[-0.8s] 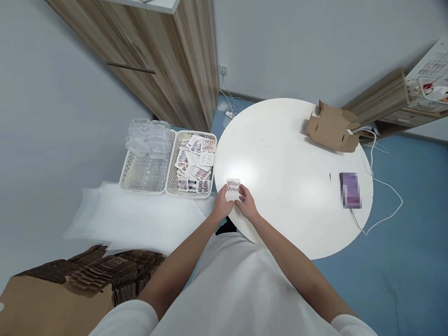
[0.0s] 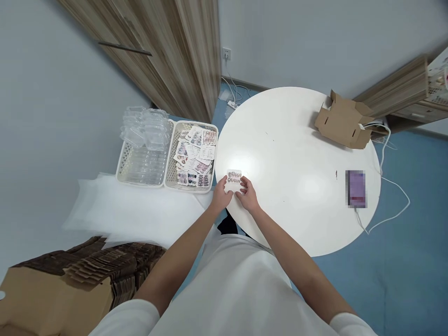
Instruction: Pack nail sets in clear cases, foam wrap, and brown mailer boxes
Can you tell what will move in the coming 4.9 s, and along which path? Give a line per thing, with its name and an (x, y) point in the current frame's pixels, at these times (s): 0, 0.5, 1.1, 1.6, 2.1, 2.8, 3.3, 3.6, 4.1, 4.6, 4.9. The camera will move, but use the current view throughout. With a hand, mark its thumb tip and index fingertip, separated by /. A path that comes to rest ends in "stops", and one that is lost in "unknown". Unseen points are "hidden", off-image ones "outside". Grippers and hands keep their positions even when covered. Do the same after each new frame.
clear plastic case: hidden hidden hidden hidden hidden (147, 150) (179, 230) (226, 260) (306, 258) (335, 252) (331, 239)
left hand: (230, 192)/(227, 176) (228, 206)/(222, 192) (212, 241)/(209, 230) (169, 236)/(168, 225) (153, 166)/(138, 153) (150, 161)/(137, 148) (168, 236)/(166, 220) (221, 272)/(221, 252) (299, 267)/(291, 250) (331, 254)/(323, 245) (326, 246)/(318, 237)
right hand: (237, 193)/(242, 177) (250, 208)/(254, 191) (246, 222)/(244, 211) (189, 215)/(192, 206) (159, 162)/(164, 148) (157, 162)/(160, 147) (195, 236)/(195, 223) (243, 269)/(239, 248) (321, 272)/(317, 254) (343, 245)/(331, 232) (347, 247)/(335, 225)

